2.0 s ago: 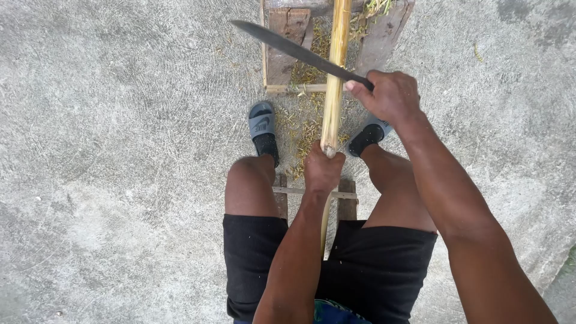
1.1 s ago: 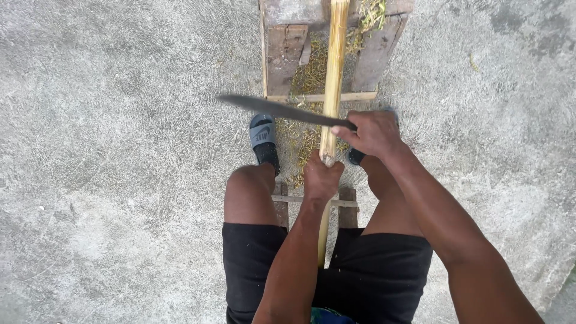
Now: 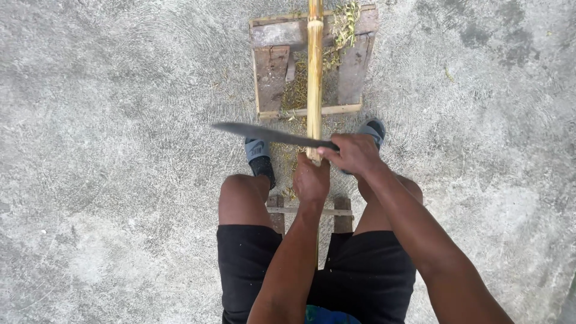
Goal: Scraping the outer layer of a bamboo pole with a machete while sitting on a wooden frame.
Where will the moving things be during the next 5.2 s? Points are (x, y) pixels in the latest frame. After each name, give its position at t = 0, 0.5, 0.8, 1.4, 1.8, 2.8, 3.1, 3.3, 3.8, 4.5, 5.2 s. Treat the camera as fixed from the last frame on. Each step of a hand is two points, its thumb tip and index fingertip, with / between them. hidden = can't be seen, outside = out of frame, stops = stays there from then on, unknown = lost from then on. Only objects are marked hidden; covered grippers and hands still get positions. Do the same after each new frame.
long dark machete: (288, 139) (294, 108) (303, 77) (291, 116) (322, 62) (290, 96) (289, 93) (304, 69) (299, 88) (316, 65) (298, 72)
left hand: (326, 159)/(313, 162) (323, 167)/(310, 163) stops
right hand: (318, 147)/(337, 148) (324, 132)/(342, 136) (329, 111)/(346, 118) (323, 132)/(346, 134) (335, 100)/(350, 115) (326, 114)/(342, 124) (328, 108)/(341, 120) (330, 103)/(339, 117) (323, 126)/(333, 130) (334, 96)/(339, 116) (325, 120)/(333, 128)

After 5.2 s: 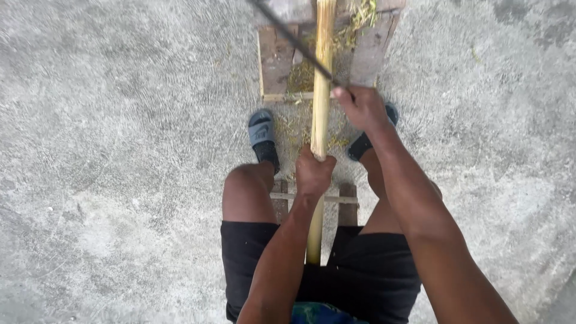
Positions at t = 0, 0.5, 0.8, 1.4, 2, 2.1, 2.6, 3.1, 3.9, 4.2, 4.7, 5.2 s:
long dark machete: (304, 50) (327, 40) (344, 82) (331, 105) (322, 78) (323, 91) (324, 104) (323, 109) (328, 109) (330, 107) (329, 119) (324, 128)
left hand: (330, 158)/(320, 156) (327, 160)/(317, 153) (330, 157)/(317, 149) (337, 167)/(337, 165) (312, 99)/(295, 73) (312, 95)/(292, 58) (304, 104)/(283, 95) (307, 110)/(288, 98) (311, 105)/(290, 92) (314, 103)/(293, 91) (314, 113)/(292, 103) (310, 130)/(288, 117)
right hand: (333, 104)/(341, 112) (342, 76)/(347, 102) (354, 129)/(365, 137) (355, 142)/(359, 146) (348, 99)/(354, 107) (344, 99)/(358, 109) (339, 112)/(355, 125) (338, 122)/(352, 135) (341, 123)/(352, 137) (345, 125)/(354, 141) (343, 130)/(352, 142) (340, 135)/(356, 146)

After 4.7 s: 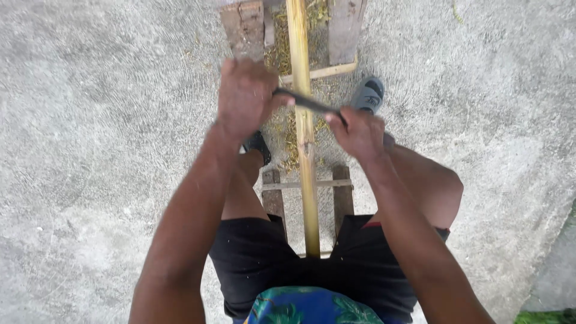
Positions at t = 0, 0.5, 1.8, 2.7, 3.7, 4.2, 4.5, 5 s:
long dark machete: (312, 105) (308, 115) (317, 120) (319, 167) (318, 160) (316, 139) (314, 140) (318, 158)
left hand: (295, 102)/(271, 93) (293, 119)/(269, 109) (294, 130)/(276, 132) (288, 168)/(274, 169) (277, 157)/(269, 157) (276, 145)/(266, 148) (273, 151)/(266, 156) (281, 155)/(270, 155)
right hand: (329, 114)/(340, 125) (327, 121)/(345, 130) (326, 122)/(349, 122) (329, 160)/(347, 169) (332, 155)/(342, 158) (336, 151)/(339, 151) stops

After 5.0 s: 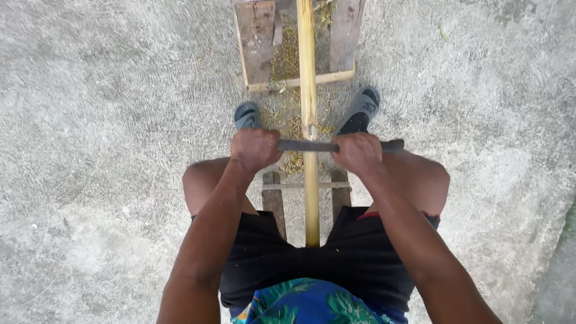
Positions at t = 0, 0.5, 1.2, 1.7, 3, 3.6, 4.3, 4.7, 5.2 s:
long dark machete: (317, 147) (313, 142) (316, 144) (315, 142) (323, 137) (316, 95) (321, 134) (321, 133) (321, 60)
left hand: (281, 142)/(270, 143) (273, 135)/(265, 137) (272, 135)/(269, 136) (274, 135)/(264, 137) (282, 139)/(276, 141) (269, 95)/(264, 99) (277, 130)/(270, 138) (276, 132)/(272, 135) (272, 63)/(263, 70)
right hand: (334, 141)/(335, 142) (330, 146)/(332, 141) (331, 141)/(334, 138) (333, 145)/(335, 142) (339, 133)/(345, 130) (337, 99)/(337, 98) (343, 133)/(347, 132) (341, 133)/(350, 134) (345, 58)/(348, 63)

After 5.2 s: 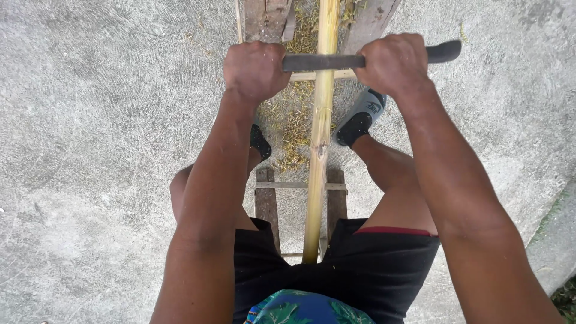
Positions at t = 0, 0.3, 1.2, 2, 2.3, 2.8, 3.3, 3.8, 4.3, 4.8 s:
long dark machete: (337, 62) (333, 133) (338, 101) (335, 67) (326, 106) (324, 117) (321, 113) (330, 109) (334, 83) (360, 74)
left hand: (284, 61)/(272, 68) (286, 123)/(277, 133) (288, 104)/(282, 109) (283, 67)/(271, 76) (277, 100)/(265, 110) (273, 101)/(260, 105) (271, 92)/(258, 95) (280, 96)/(271, 108) (282, 79)/(272, 69) (340, 89)/(326, 93)
right hand: (363, 61)/(366, 66) (359, 128)/(367, 136) (365, 103)/(376, 110) (358, 70)/(369, 81) (343, 116)/(344, 113) (336, 119)/(339, 122) (333, 120)/(337, 124) (349, 109)/(350, 110) (351, 91)/(353, 93) (372, 100)/(383, 110)

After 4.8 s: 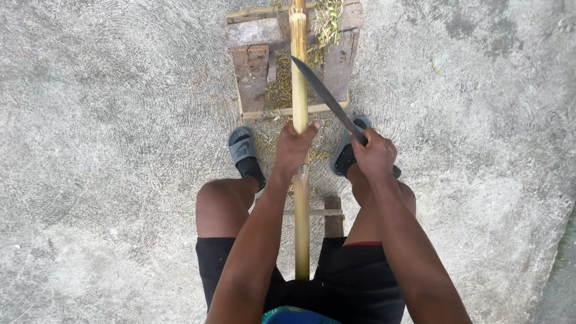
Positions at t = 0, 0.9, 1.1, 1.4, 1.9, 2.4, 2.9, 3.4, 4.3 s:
long dark machete: (339, 112) (318, 147) (319, 155) (323, 154) (311, 123) (298, 111) (294, 150) (293, 155) (285, 157)
yellow bamboo pole: (300, 95) (309, 160) (304, 165) stops
left hand: (320, 124)/(309, 128) (323, 193)/(309, 187) (308, 174)/(302, 152) (286, 154)/(280, 138) (278, 127)/(260, 130) (266, 114)/(251, 118) (264, 149)/(249, 149) (263, 157)/(248, 154) (310, 181)/(304, 183)
right hand: (352, 133)/(363, 141) (333, 151)/(344, 152) (335, 168)/(344, 154) (345, 164)/(360, 152) (352, 129)/(351, 124) (339, 113)/(341, 110) (332, 138)/(349, 145) (340, 141)/(347, 149) (326, 156)/(327, 148)

